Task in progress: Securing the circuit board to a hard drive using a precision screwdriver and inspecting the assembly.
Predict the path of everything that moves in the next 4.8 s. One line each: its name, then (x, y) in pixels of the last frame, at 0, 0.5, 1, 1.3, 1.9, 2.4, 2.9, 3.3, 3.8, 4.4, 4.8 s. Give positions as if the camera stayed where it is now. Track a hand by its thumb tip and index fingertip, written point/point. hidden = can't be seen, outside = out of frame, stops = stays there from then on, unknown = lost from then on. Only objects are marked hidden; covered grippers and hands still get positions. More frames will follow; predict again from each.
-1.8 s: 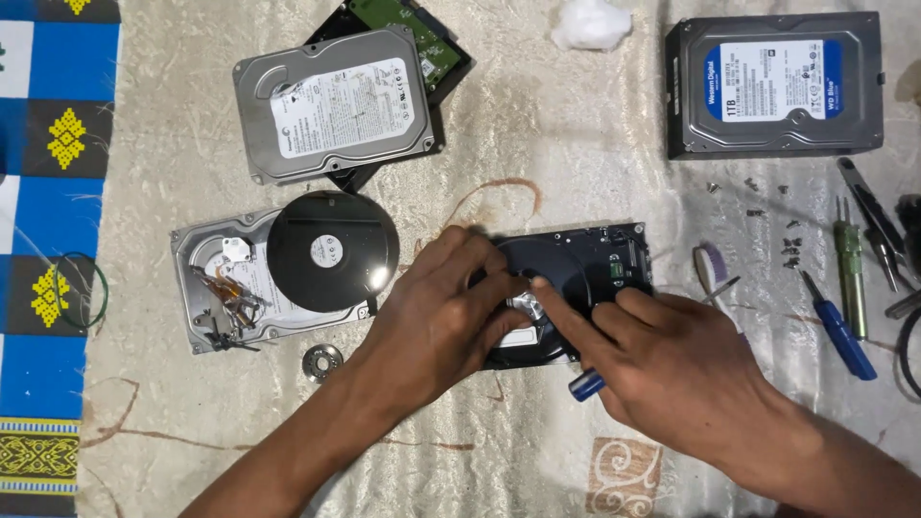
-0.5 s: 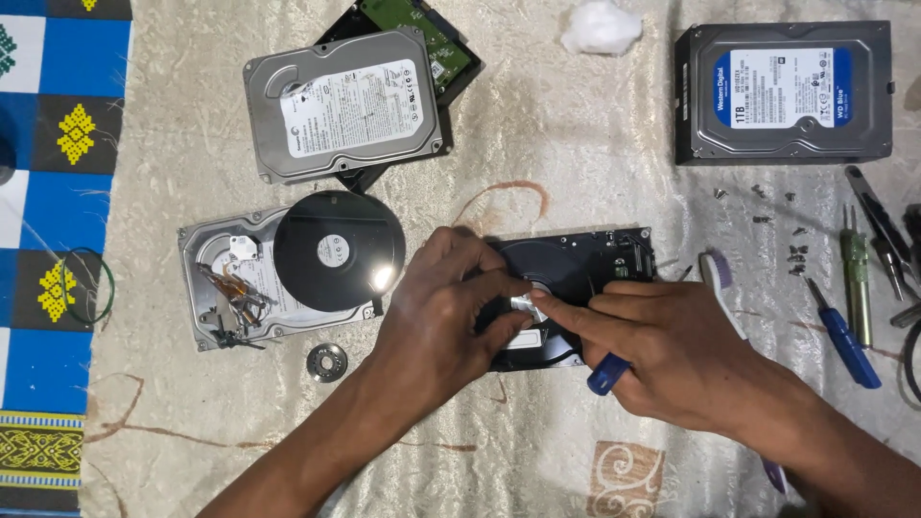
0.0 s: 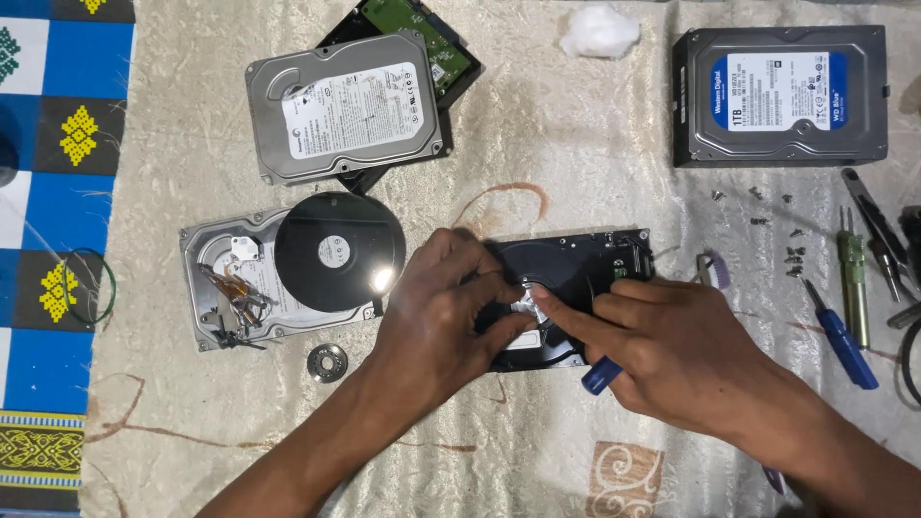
black hard drive chassis with green circuit board: (557, 301) (555, 303) (557, 302) (561, 302) (581, 297) (627, 350) (604, 314) (592, 305) stops
precision screwdriver with dark blue handle: (606, 371) (618, 402) (585, 390) (674, 399) (819, 289) (794, 342) (737, 282) (717, 278) (710, 278) (818, 262) (824, 315)
left hand: (542, 319)/(515, 295) (537, 327)/(503, 297) (524, 314)/(544, 288) (526, 318)/(546, 283) (557, 401)/(574, 228) (603, 407)/(612, 296) (575, 291)/(590, 256) (563, 278)/(580, 250) (557, 276)/(577, 249) (553, 271)/(573, 245) (557, 266)/(568, 246)
right hand: (610, 338)/(538, 294) (616, 350)/(550, 324) (610, 339)/(533, 310) (675, 342)/(609, 316) (800, 265)/(780, 240) (739, 355)/(733, 307) (687, 284)/(681, 283) (670, 277)/(665, 265) (672, 275)/(666, 259) (795, 281)/(794, 230) (813, 325)/(838, 294)

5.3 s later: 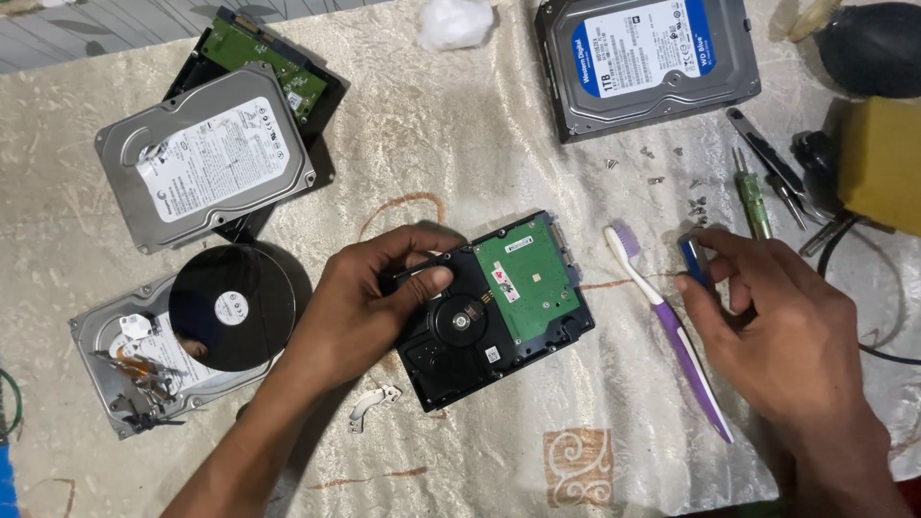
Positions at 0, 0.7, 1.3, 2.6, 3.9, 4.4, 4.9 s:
black hard drive chassis with green circuit board: (491, 309) (497, 301) (497, 298) (498, 300) (508, 297) (498, 298) (499, 300)
precision screwdriver with dark blue handle: (695, 262) (635, 204) (622, 194) (622, 190) (690, 291) (652, 290) (646, 313)
left hand: (450, 275)/(462, 249) (498, 403)/(474, 229) (494, 389)/(463, 228) (495, 388)/(462, 230) (502, 372)/(464, 232) (501, 374)/(458, 233) (498, 385)/(457, 233)
right hand: (688, 276)/(703, 229) (617, 208)/(644, 185) (603, 198)/(628, 175) (599, 215)/(594, 205) (685, 319)/(671, 267) (634, 314)/(627, 292) (615, 311)/(578, 309)

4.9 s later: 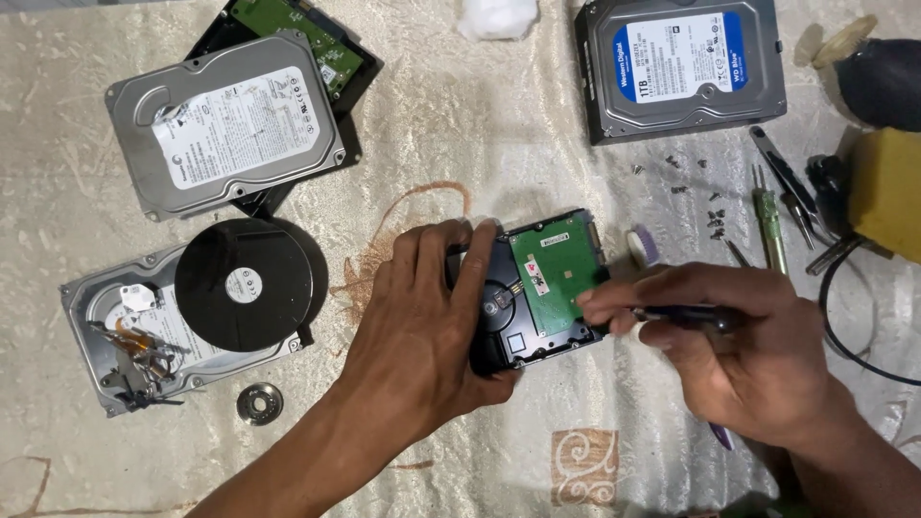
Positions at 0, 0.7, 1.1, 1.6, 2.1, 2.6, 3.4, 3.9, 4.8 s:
precision screwdriver with dark blue handle: (679, 314) (597, 315) hidden hidden hidden (612, 293) (693, 241) (714, 242) (701, 253)
left hand: (512, 379)/(488, 222) (515, 383)/(485, 227) (515, 384)/(485, 224) (520, 386)/(485, 224) (521, 385)/(481, 226) (521, 381)/(481, 225) (500, 378)/(493, 225) (505, 389)/(490, 229) (232, 445)/(206, 435)
right hand: (648, 310)/(608, 306) (663, 366)/(621, 344) (636, 404)/(601, 334) (621, 340)/(629, 319) (678, 317)/(639, 314) (674, 363)/(623, 285) (677, 234)/(673, 211) (694, 234)/(695, 208) (678, 261)/(686, 213)

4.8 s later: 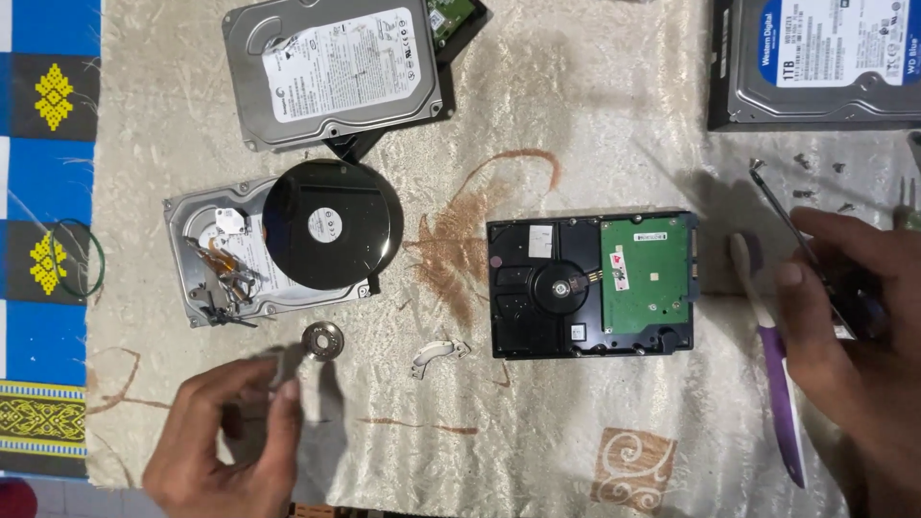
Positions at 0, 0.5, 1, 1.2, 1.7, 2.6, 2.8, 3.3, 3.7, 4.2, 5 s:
black hard drive chassis with green circuit board: (590, 285) (590, 285) (590, 285) (590, 285) (590, 285) (590, 285) (590, 285) (590, 285) (590, 285) (590, 285) (618, 344)
precision screwdriver with dark blue handle: (820, 266) (814, 264) (826, 261) (821, 260) (816, 261) (677, 392) (706, 378) (792, 370) (810, 336) (829, 298) (895, 328)
curved silver magnet bracket: (435, 354) (435, 354) (448, 348) (453, 346) (432, 320) (596, 395) (616, 400) (533, 401) (435, 343) hidden hidden
left hand: (295, 374)/(274, 360) (371, 367)/(297, 323) (427, 371)/(416, 340) (445, 360)/(420, 325) (431, 342)/(424, 317) (599, 408)/(606, 397) (619, 425)/(622, 402) (493, 423)/(491, 423) (418, 374)/(397, 376) (480, 412)/(426, 364) (612, 343)/(622, 302)
right hand: (789, 271)/(810, 218) (787, 269)/(795, 215) (801, 252)/(810, 218) (797, 248)/(800, 221) (800, 247)/(798, 221) (609, 382)/(616, 351) (640, 368)/(643, 374) (712, 349)/(709, 333) (788, 285)/(774, 276) (790, 265)/(791, 258) (844, 334)/(796, 323)

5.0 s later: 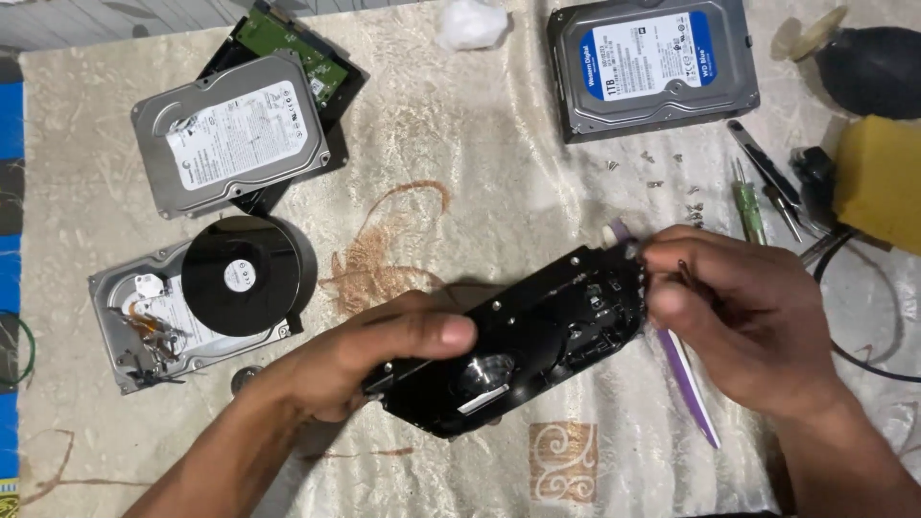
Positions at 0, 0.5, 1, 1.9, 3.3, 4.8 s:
black hard drive chassis with green circuit board: (511, 342) (498, 287) (480, 293) (473, 283) (482, 310) (485, 294)
precision screwdriver with dark blue handle: (698, 285) (633, 266) (613, 300) (606, 309) (626, 283) (602, 255)
left hand: (457, 335)/(508, 304) (457, 373)/(394, 215) (413, 361)/(408, 183) (411, 340)/(419, 186) (446, 392)/(417, 235) (291, 336)/(183, 215)
right hand: (655, 297)/(639, 296) (588, 267)/(583, 219) (574, 304)/(564, 251) (576, 324)/(571, 300) (588, 269)/(571, 227) (596, 271)/(590, 216)

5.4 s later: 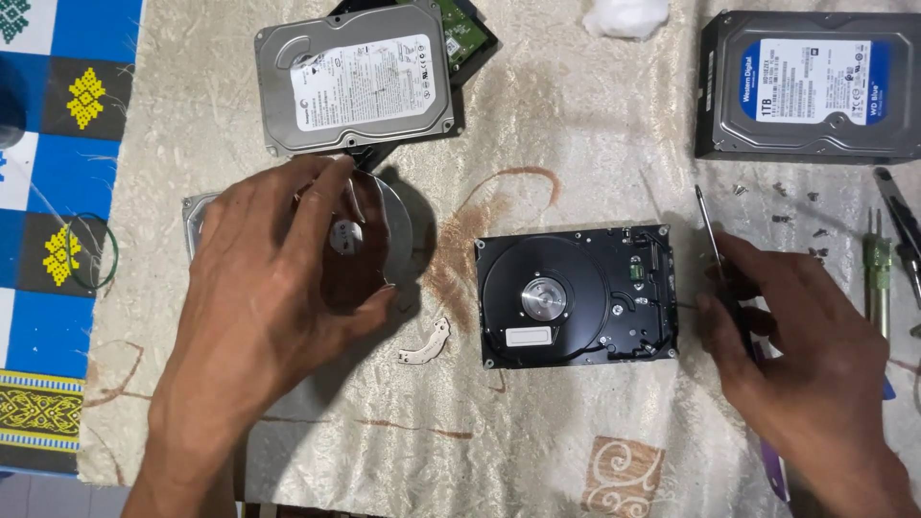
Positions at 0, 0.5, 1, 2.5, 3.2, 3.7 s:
precision screwdriver with dark blue handle: (725, 281) (742, 285) (739, 288) (734, 281) (739, 282) (745, 284)
mirror-like hard drive platter: (345, 236) (543, 294) stops
left hand: (392, 303)/(343, 160) (540, 369)/(582, 239) (563, 363)/(594, 249) (525, 347)/(558, 255) (547, 327)/(558, 204) (515, 294)/(526, 167)
right hand: (711, 295)/(724, 238) (730, 298)/(742, 241) (721, 297)/(737, 243) (719, 292)/(734, 238) (719, 293)/(735, 239) (725, 285)/(731, 240)

